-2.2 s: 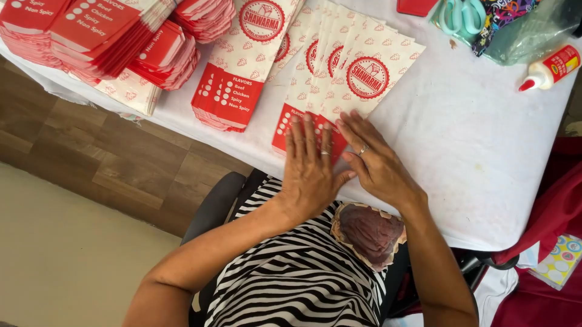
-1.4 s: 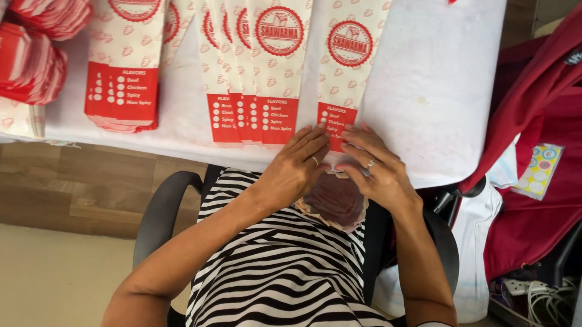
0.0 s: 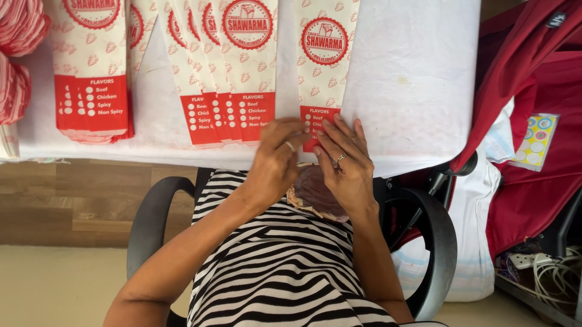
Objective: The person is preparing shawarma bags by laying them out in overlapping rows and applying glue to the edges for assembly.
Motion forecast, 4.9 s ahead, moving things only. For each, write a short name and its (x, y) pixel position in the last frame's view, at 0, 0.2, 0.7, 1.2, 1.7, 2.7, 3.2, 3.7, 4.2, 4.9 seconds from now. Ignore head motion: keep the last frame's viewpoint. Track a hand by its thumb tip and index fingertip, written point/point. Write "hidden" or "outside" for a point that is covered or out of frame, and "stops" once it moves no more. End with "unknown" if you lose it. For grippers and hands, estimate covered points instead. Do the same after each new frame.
red and white shawarma paper bag: (323, 68) (361, 70) (450, 71) (454, 75) stops
red and white shawarma paper bag: (249, 51) (247, 52) (342, 61) (350, 63) (354, 69) (373, 68) (413, 71) stops
red and white shawarma paper bag: (219, 52) (219, 52) (219, 52) (219, 52) (219, 52) (219, 52) (219, 52) (223, 50) (316, 65) (328, 68)
left hand: (296, 143)/(314, 138) (292, 127)/(290, 98) (378, 147)/(382, 118) (348, 159)/(353, 141) (349, 154)/(347, 149) (358, 150)/(375, 125) (394, 147)/(411, 126) (231, 106)/(239, 71) (306, 118)/(313, 92) (324, 154)/(321, 150)
right hand: (315, 145)/(316, 131) (354, 148)/(355, 135) (441, 143)/(443, 129) (367, 152)/(373, 138) (358, 153)/(359, 151) (443, 143)/(450, 130) (442, 146)/(450, 133) (445, 152)/(450, 138) (313, 157)/(319, 134) (332, 155)/(335, 149)

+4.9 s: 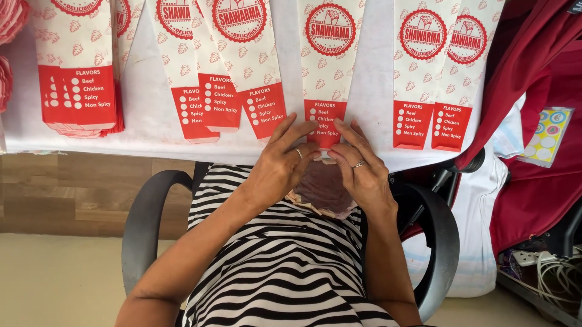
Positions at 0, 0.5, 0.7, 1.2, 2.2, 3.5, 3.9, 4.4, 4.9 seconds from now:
red and white shawarma paper bag: (327, 57) (327, 58) (329, 58) (365, 59) hidden hidden hidden (322, 51) hidden
red and white shawarma paper bag: (249, 45) (249, 45) (249, 45) (249, 45) (272, 50) hidden (374, 18) (349, 40) (329, 57)
red and white shawarma paper bag: (211, 41) (211, 41) (211, 41) (211, 41) (233, 33) (271, 19) (255, 42) stops
left hand: (320, 151)/(317, 146) (319, 144)/(317, 135) (313, 144)/(320, 130) (353, 148)/(368, 124) (287, 122)/(304, 90) (270, 40)/(259, 3) (272, 67)/(247, 31) (314, 133)/(317, 130) (324, 154)/(322, 145)
right hand: (328, 151)/(331, 145) (324, 142)/(334, 137) (337, 142)/(337, 138) (412, 142)/(419, 130) (380, 145)/(389, 133) unknown

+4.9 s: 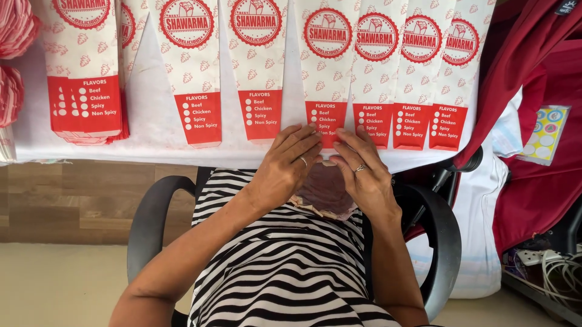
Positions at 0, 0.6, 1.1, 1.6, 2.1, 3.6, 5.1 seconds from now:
red and white shawarma paper bag: (326, 61) (330, 63) (330, 63) (331, 63) (336, 63) stops
red and white shawarma paper bag: (257, 49) (257, 49) (257, 49) (257, 49) (257, 49) (294, 58) (293, 62)
red and white shawarma paper bag: (192, 51) (192, 51) (192, 51) (192, 51) (192, 51) (192, 51) (207, 57)
left hand: (324, 155)/(322, 147) (323, 146)/(323, 143) (314, 145)/(327, 139) (324, 147)/(331, 133) (327, 145)/(340, 132) (308, 137)/(305, 119) (226, 127)/(230, 98)
right hand: (331, 156)/(332, 143) (332, 145)/(338, 143) (348, 146)/(342, 136) (337, 144)/(343, 136) (371, 147)/(369, 135) (334, 146)/(334, 133) (309, 147)/(297, 137)

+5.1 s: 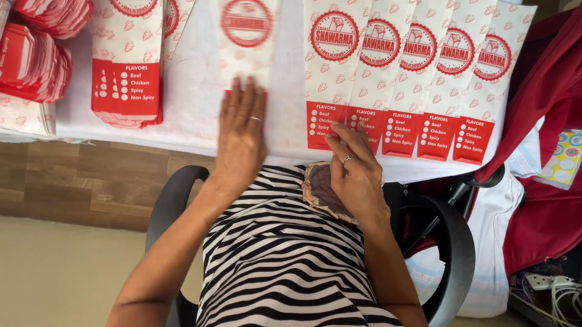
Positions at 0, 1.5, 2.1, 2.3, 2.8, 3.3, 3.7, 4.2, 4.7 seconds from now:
red and white shawarma paper bag: (246, 51) (284, 57) stops
red and white shawarma paper bag: (136, 24) (136, 24) (137, 31) (138, 30) (242, 54) (239, 53) (236, 53) stops
left hand: (257, 120)/(265, 92) (268, 136)/(273, 135) (136, 96)/(137, 83) (140, 99)/(142, 81) (246, 121)/(244, 100) (235, 147)/(231, 135) (233, 141)/(232, 136) (234, 135)/(231, 127) (123, 95)/(120, 91)
right hand: (336, 147)/(326, 136) (289, 141)/(289, 138) (293, 142)/(282, 131) (292, 142)/(280, 130) (291, 143)/(279, 131) (247, 149)/(245, 137) (245, 143)/(247, 138) (247, 135)/(249, 135) (250, 136)/(247, 135)

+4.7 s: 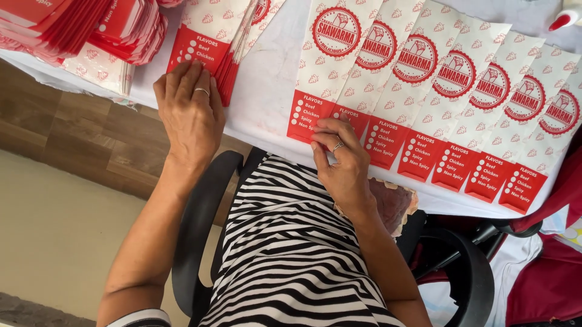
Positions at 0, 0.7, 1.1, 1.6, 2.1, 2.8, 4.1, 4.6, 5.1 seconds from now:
red and white shawarma paper bag: (218, 11) (286, 40) (286, 39) (289, 45) stops
white glue bottle with red nozzle: (575, 13) (575, 13) (575, 13) (575, 13) (575, 13) (575, 13) (575, 13) outside outside
left hand: (210, 74)/(207, 69) (278, 109)/(279, 97) (258, 124)/(259, 111) (259, 124)/(261, 118) (251, 113)/(260, 112) (222, 78)/(206, 40) (266, 79)/(263, 75) (279, 91)/(289, 69) (434, 124)/(445, 112)
right hand: (316, 138)/(314, 137) (314, 141)/(311, 132) (300, 133)/(291, 124) (269, 130)/(273, 127) (274, 125)/(280, 126) (276, 126)/(280, 129) (293, 128)/(293, 115) outside outside

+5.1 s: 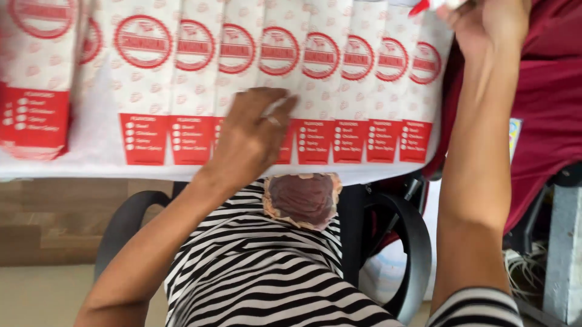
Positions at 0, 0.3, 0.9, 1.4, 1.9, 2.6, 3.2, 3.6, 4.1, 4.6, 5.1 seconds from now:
white glue bottle with red nozzle: (447, 2) (532, 129) (491, 173) (484, 172) (481, 175) (485, 176) (495, 176) (480, 174) (442, 169) (437, 169) (436, 169)
left hand: (287, 114)/(291, 100) (393, 142)/(398, 146) (397, 166)/(408, 152) (397, 166)/(412, 152) (403, 166)/(411, 149) (398, 150)/(416, 148) (399, 145)/(412, 146) (376, 157)/(375, 152) (369, 167)/(380, 151) (377, 168)/(382, 152) (373, 152)/(379, 153)
right hand: (479, 10)/outside (508, 125)/(535, 121) (467, 174)/(498, 172) (458, 173)/(489, 173) (456, 175)/(485, 176) (461, 177)/(488, 179) (473, 176)/(498, 179) (461, 178)/(487, 174) (423, 173)/(452, 168) (420, 175)/(449, 169) (419, 174)/(446, 169)

